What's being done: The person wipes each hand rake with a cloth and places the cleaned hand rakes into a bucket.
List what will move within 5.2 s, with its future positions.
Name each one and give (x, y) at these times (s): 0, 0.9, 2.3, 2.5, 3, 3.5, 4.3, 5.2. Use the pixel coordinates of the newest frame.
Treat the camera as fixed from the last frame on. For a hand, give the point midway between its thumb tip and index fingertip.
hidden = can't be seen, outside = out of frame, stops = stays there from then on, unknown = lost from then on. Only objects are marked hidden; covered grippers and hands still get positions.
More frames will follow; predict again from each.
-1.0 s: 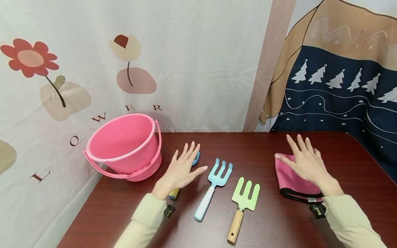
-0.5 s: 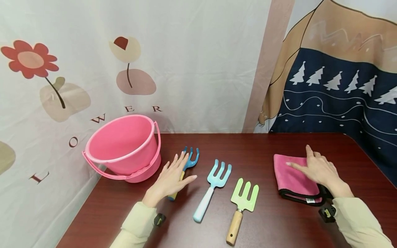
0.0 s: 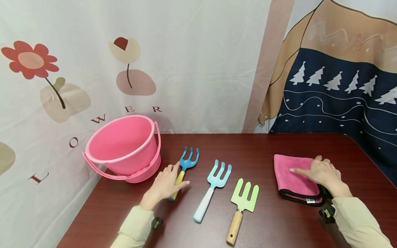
blue hand rake with yellow handle: (184, 169) (184, 169) (183, 169) (183, 168) (183, 168) (183, 167) (183, 166) (188, 160)
pink cloth with black trim: (298, 178) (298, 178) (297, 172) (294, 171) (288, 173) (285, 171) (285, 172) (280, 161)
left hand: (178, 173) (173, 184) (173, 182) (173, 182) (173, 182) (173, 182) (174, 179) (177, 172)
right hand: (302, 167) (306, 171) (297, 158) (291, 156) (280, 162) (270, 169) (279, 175) (282, 164)

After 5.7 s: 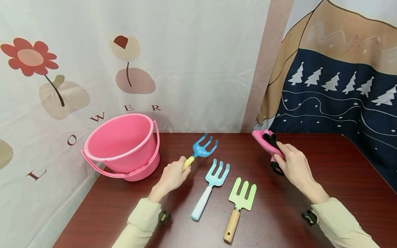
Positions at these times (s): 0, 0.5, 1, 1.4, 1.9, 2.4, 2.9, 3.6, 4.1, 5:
blue hand rake with yellow handle: (194, 157) (206, 156) (214, 158) (215, 158) (217, 159) (217, 160) (216, 160) (213, 158) (215, 158) (216, 160)
pink cloth with black trim: (270, 147) (251, 141) (228, 147) (225, 150) (226, 150) (231, 148) (234, 146) (241, 138) (225, 153) (231, 150)
left hand: (182, 167) (192, 168) (199, 168) stops
right hand: (271, 149) (252, 143) (227, 150) (223, 153) (223, 154) (230, 153) (235, 148) (241, 141) (224, 156) (233, 153)

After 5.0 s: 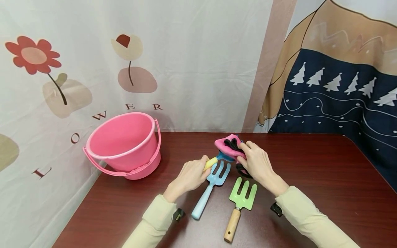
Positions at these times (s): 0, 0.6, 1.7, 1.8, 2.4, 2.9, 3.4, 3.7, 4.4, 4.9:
blue hand rake with yellow handle: (217, 159) (217, 159) (215, 157) (215, 158) (216, 159) (216, 159) (214, 159) (211, 158) (209, 150) (214, 149)
pink cloth with black trim: (232, 149) (237, 145) (227, 149) (224, 151) (225, 152) (229, 150) (236, 146) (249, 137) (250, 148) (238, 161)
left hand: (203, 168) (202, 168) (201, 168) (201, 167) (202, 168) (201, 169) (200, 169) (198, 168) (196, 161) (202, 161)
right hand: (234, 152) (240, 147) (228, 150) (226, 153) (225, 157) (233, 154) (239, 144) (250, 138) (249, 144) (233, 157)

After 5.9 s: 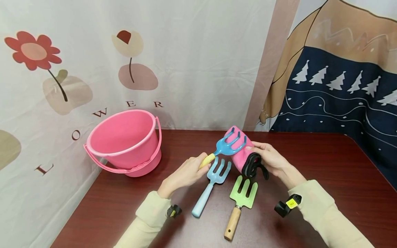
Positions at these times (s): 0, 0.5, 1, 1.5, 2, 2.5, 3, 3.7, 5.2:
blue hand rake with yellow handle: (215, 154) (213, 160) (211, 150) (217, 154) (215, 155) (211, 159) (211, 150) (218, 153) (211, 162)
pink cloth with black trim: (244, 152) (250, 144) (255, 148) (234, 161) (245, 150) (252, 140) (249, 153) (233, 160) (250, 143)
left hand: (202, 166) (199, 171) (198, 163) (205, 165) (201, 168) (197, 171) (199, 162) (205, 165) (197, 174)
right hand: (239, 147) (248, 139) (252, 143) (231, 155) (242, 146) (251, 136) (246, 148) (231, 154) (248, 138)

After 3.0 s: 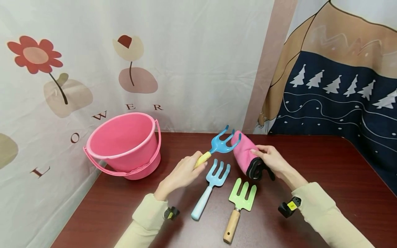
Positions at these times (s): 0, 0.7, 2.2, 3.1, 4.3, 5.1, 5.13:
blue hand rake with yellow handle: (210, 152) (217, 155) (211, 164) (195, 143) (121, 123) (125, 136) (126, 136)
pink cloth with black trim: (247, 155) (232, 162) (249, 145) (259, 147) (263, 149) stops
left hand: (199, 165) (204, 167) (196, 176) (183, 155) (109, 136) (112, 144) (113, 144)
right hand: (245, 150) (230, 156) (247, 140) (258, 142) (262, 142) stops

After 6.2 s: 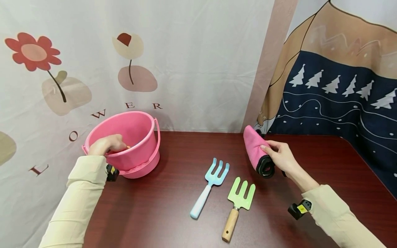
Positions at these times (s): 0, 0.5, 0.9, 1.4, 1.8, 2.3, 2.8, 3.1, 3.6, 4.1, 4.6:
pink cloth with black trim: (258, 152) (257, 151) (257, 151) (258, 152) (257, 152) (256, 151) (250, 156) stops
right hand: (257, 145) (256, 145) (256, 145) (256, 145) (256, 145) (254, 145) (248, 151) stops

